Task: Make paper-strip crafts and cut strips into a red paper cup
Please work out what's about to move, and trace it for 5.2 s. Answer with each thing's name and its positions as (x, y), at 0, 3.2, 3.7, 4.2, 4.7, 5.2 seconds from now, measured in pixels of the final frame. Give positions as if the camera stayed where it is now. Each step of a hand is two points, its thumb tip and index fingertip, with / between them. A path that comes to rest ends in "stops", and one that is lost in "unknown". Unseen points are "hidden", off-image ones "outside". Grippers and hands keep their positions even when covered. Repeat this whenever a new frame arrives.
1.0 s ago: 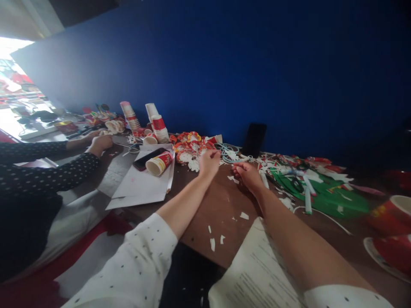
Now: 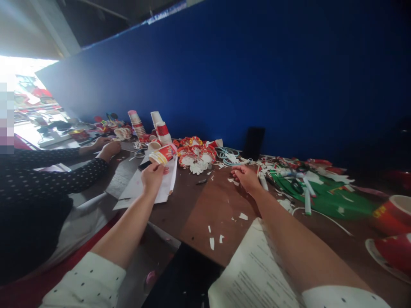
red paper cup: (163, 155) (235, 163) (238, 163) (236, 162) (240, 163) (231, 158)
pink paper piece: hidden hidden hidden (253, 156) (259, 156) (270, 149)
left hand: (164, 165)/(167, 164) (236, 163)/(234, 167) (238, 167)/(238, 169) (233, 161)/(233, 165) (235, 161)/(235, 165) (223, 155)/(222, 162)
right hand: (235, 171)/(231, 168) (243, 164)/(246, 157) (252, 162)/(250, 160) (276, 158)/(273, 160) (253, 157)/(256, 159) (262, 150)/(265, 153)

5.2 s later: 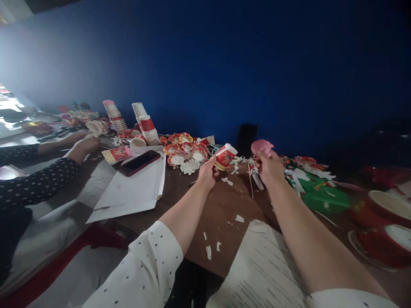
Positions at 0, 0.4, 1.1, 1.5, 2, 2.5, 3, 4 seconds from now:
pink paper piece: (261, 147) (266, 177) (288, 300) stops
left hand: (217, 154)/(216, 161) (218, 157)/(218, 162) (227, 160)/(226, 161) (221, 154)/(226, 162) (230, 162)/(230, 160) (228, 161)/(228, 161) (229, 163)/(228, 161) (228, 160)/(229, 160)
right hand: (257, 149)/(260, 152) (220, 223)/(203, 213) (241, 154)/(241, 155) (240, 158)/(241, 158) (243, 156)/(242, 155) (241, 157)/(241, 159) stops

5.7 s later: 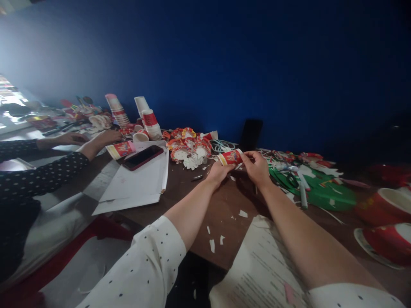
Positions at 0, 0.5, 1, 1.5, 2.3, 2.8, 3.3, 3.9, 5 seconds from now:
right hand: (242, 154)/(242, 155) (249, 152)/(246, 154) (249, 151)/(248, 153) (247, 152)/(246, 154) (250, 150)/(249, 153) (246, 151)/(246, 156) (247, 150)/(247, 155) (244, 156)/(244, 157) unknown

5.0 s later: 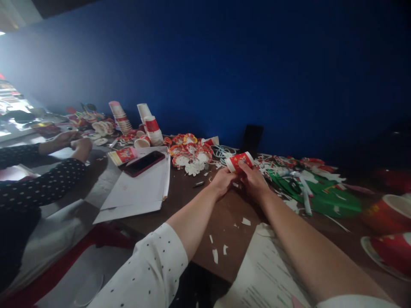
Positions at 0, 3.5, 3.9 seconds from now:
red paper cup: (240, 162) (243, 166) (263, 160)
left hand: (244, 176)/(244, 169) (150, 223)/(157, 227) (259, 167)/(258, 166)

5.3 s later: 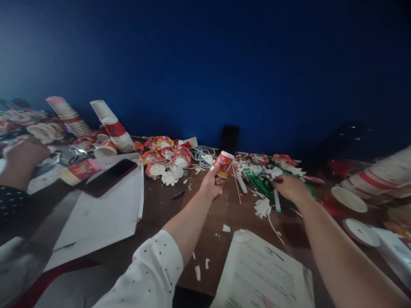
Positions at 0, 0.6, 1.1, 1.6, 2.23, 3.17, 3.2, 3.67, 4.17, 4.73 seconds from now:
red paper cup: (223, 164) (217, 156) (214, 155) (214, 153) (211, 152) (221, 155) (221, 155) (221, 155) (223, 157) (227, 158)
black-handled scissors: (275, 179) (250, 158) (234, 172) (233, 173) (227, 183) (228, 175) (228, 175) (228, 176) (232, 175) (233, 175)
left hand: (220, 164)/(219, 167) (215, 163)/(216, 164) (212, 163)/(214, 163) (211, 161)/(213, 162) (207, 160)/(209, 160) (217, 163)/(220, 164) stops
right hand: (274, 181)/(273, 179) (253, 167)/(253, 165) (235, 178)/(233, 176) (229, 180)/(230, 170) (224, 184)/(222, 180) (227, 178)/(223, 178) (227, 178)/(223, 178) (225, 180)/(223, 180) (226, 178)/(225, 177) (228, 176)/(230, 175)

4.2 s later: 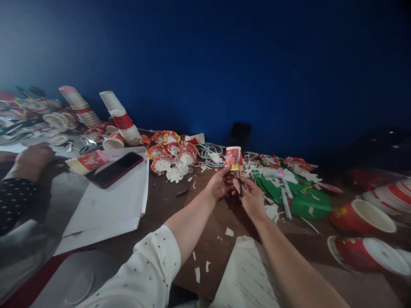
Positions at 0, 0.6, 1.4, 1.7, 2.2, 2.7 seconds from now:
right hand: (234, 181)/(232, 178) (236, 178)/(237, 177) (243, 176)/(245, 179) (245, 175)/(247, 182) (245, 175)/(247, 180) (242, 178)/(242, 177)

